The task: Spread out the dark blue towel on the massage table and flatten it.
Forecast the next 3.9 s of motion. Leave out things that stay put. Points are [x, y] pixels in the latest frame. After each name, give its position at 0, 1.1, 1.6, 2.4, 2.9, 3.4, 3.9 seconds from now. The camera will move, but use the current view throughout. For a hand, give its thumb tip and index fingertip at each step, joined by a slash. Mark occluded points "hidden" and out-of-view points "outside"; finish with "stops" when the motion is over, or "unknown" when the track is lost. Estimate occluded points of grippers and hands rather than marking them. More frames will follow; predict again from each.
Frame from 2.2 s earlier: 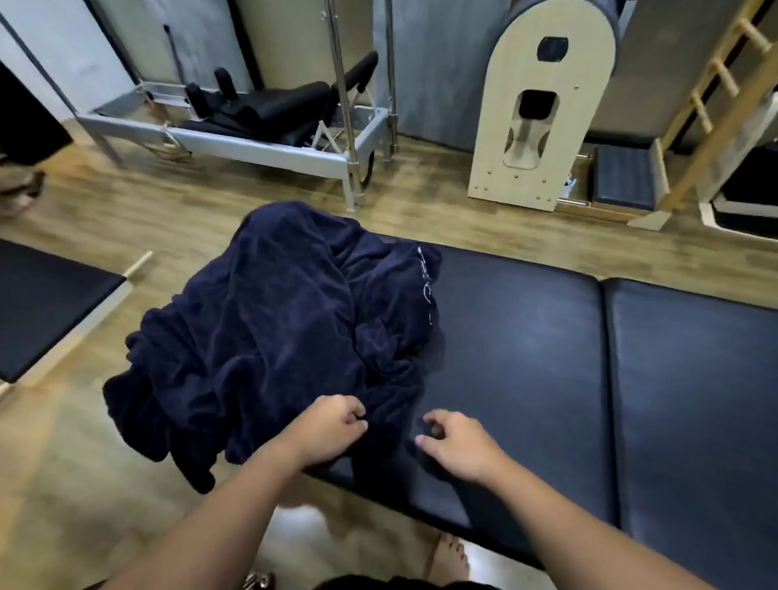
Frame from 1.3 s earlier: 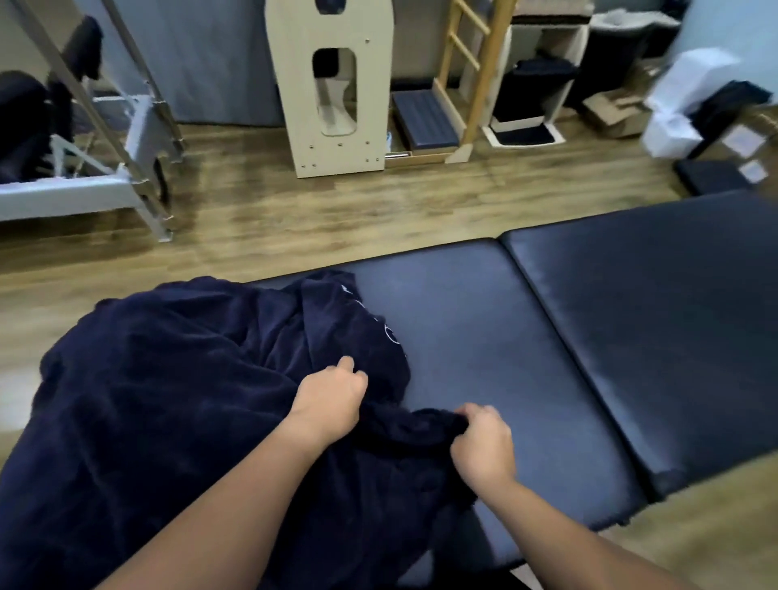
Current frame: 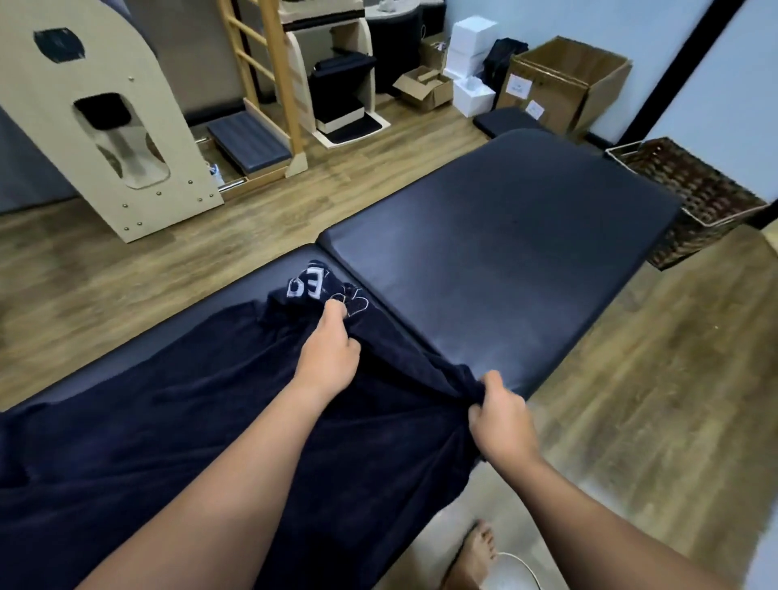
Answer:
dark blue towel with white logo: [243, 444] [564, 239] [594, 194] [590, 180] [571, 195] [615, 164] [600, 184]
left hand: [343, 339]/[347, 321] [536, 210]/[535, 193] [581, 180]/[577, 148] [547, 167]/[542, 142] [548, 189]/[541, 179] [562, 158]/[548, 137] [544, 165]/[532, 152]
right hand: [487, 407]/[485, 394] [652, 256]/[644, 245] [668, 208]/[674, 202] [633, 217]/[638, 200] [610, 206]/[609, 210] [647, 173]/[655, 180] [615, 188]/[617, 189]

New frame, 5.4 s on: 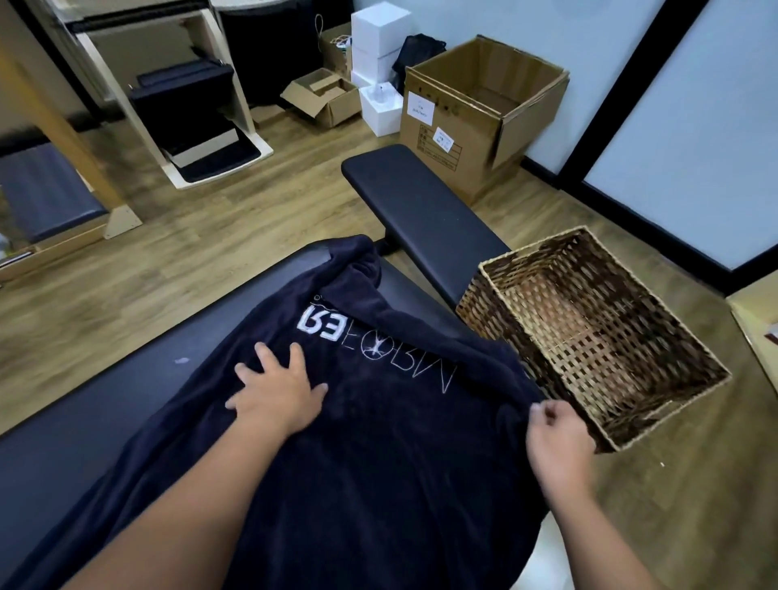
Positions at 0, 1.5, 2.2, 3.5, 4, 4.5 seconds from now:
dark blue towel with white logo: [334, 456] outside [106, 585] [206, 458] [207, 509] outside
left hand: [327, 382]/[294, 349] outside [31, 505]/outside [231, 479]/[164, 381] [234, 483]/[162, 404] outside
right hand: [535, 402]/[535, 411] [197, 411]/[176, 384] [134, 429]/[133, 386] [348, 286]/[354, 262] [414, 390]/[412, 358] [507, 498]/[496, 486]

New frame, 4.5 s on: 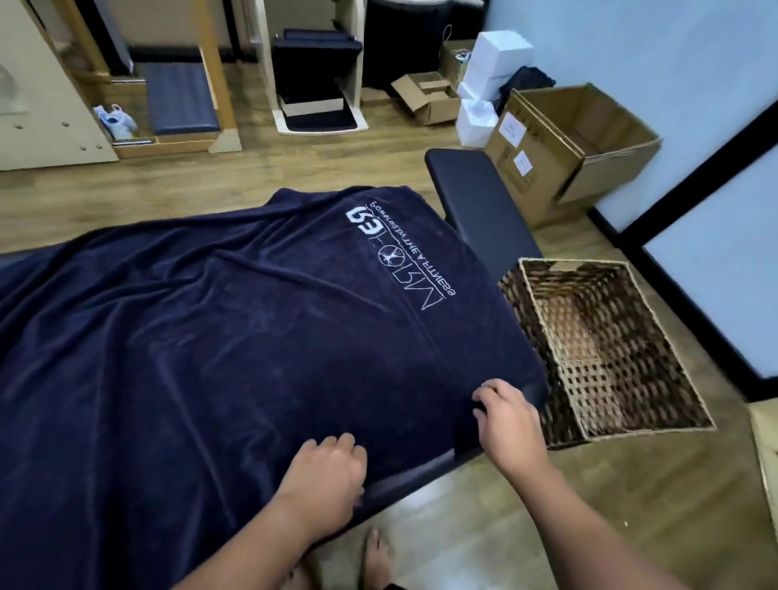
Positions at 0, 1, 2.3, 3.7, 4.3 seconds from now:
dark blue towel with white logo: [207, 371] [189, 460] outside outside outside
left hand: [358, 482]/[353, 459] [232, 568]/[229, 575] outside outside outside
right hand: [481, 417]/[475, 405] [339, 518]/[337, 487] outside outside outside

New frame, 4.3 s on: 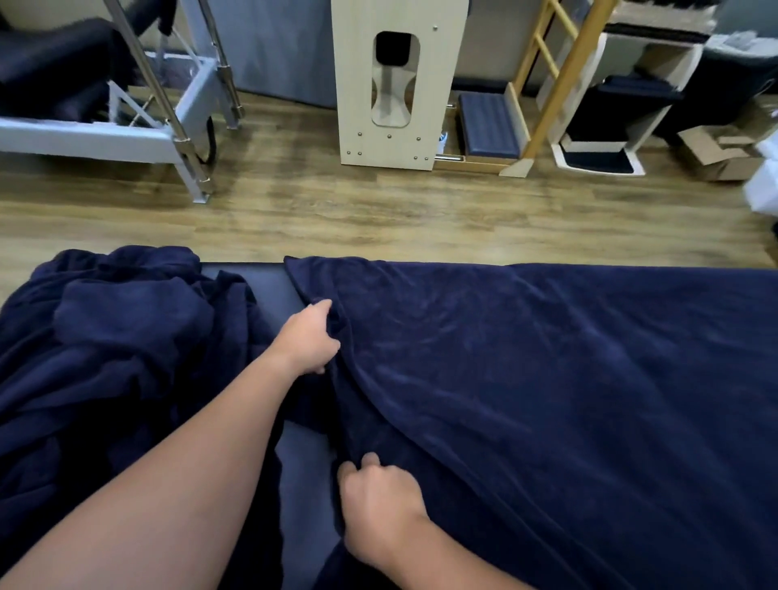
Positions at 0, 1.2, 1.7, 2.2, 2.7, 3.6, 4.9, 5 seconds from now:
dark blue towel with white logo: [583, 420] outside outside outside outside outside outside outside
left hand: [325, 338]/[330, 300] [739, 364]/[724, 284] outside outside outside outside outside outside
right hand: [359, 516]/[354, 476] outside outside outside outside outside outside outside

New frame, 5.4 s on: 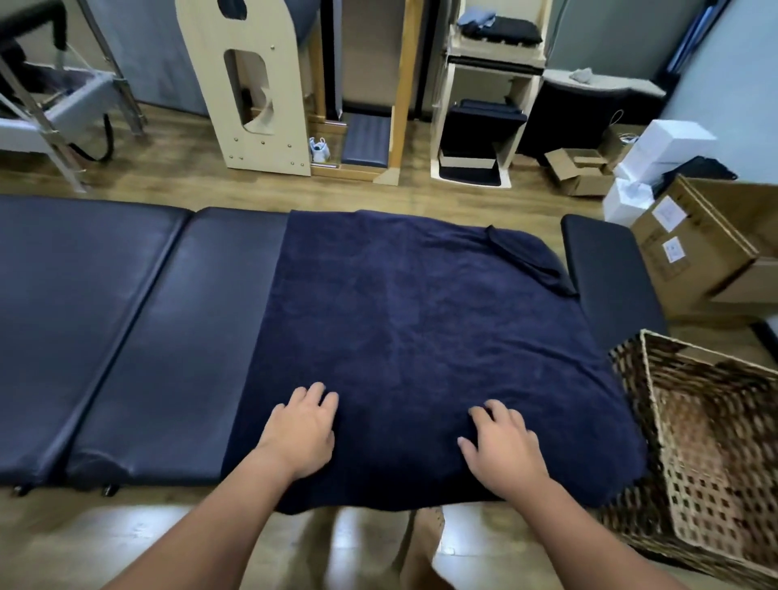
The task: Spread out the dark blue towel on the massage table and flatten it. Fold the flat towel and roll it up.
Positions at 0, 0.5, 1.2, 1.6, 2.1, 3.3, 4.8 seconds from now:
dark blue towel with white logo: [419, 353] [431, 320] [427, 289] [423, 286] [419, 284] [420, 308] [427, 286]
left hand: [328, 425]/[331, 401] [424, 330]/[410, 295] [439, 313]/[445, 248] [438, 315]/[444, 247] [439, 302]/[430, 245] [342, 323]/[340, 301] [298, 289]/[311, 279]
right hand: [459, 433]/[471, 408] [481, 334]/[488, 310] [510, 232]/[509, 237] [514, 216]/[510, 218] [462, 242]/[465, 229] [430, 333]/[452, 293] [555, 305]/[547, 299]

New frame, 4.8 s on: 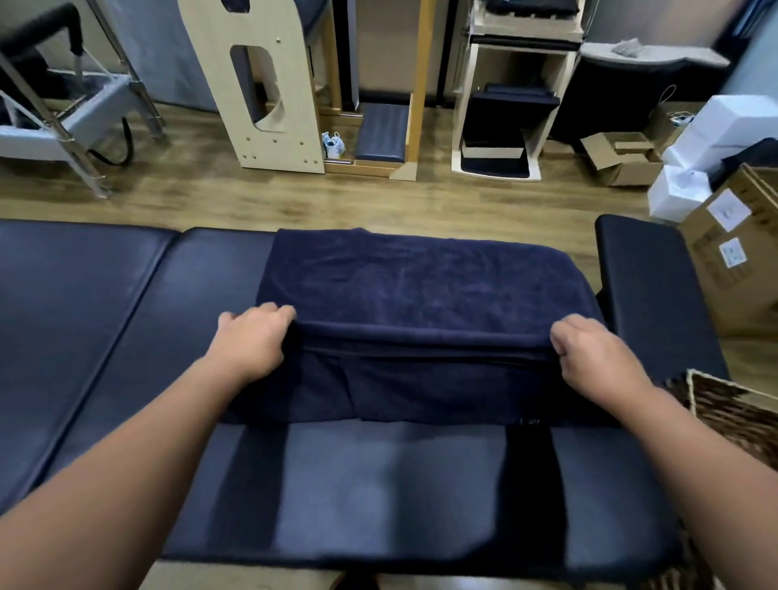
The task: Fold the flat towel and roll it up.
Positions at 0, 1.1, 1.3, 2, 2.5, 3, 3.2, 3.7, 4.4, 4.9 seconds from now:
dark blue towel with white logo: [419, 335] [413, 287] [414, 306] [432, 391] [430, 390] [437, 397] [435, 396] [440, 390] [415, 374] [374, 378]
left hand: [269, 337]/[286, 323] [328, 335]/[341, 323] [321, 366]/[334, 352] [316, 503]/[334, 484] [327, 485]/[342, 473] [330, 497]/[340, 480] [349, 477]/[339, 473] [286, 370]/[273, 339] [267, 350]/[249, 363] [240, 437]/[223, 452]
right hand: [578, 358]/[567, 354] [516, 347]/[499, 323] [516, 384]/[500, 358] [599, 485]/[616, 472] [634, 486]/[647, 487] [677, 502]/[697, 492] [576, 476]/[572, 440] [392, 392]/[394, 360] [367, 288]/[372, 290] [275, 308]/[273, 297]

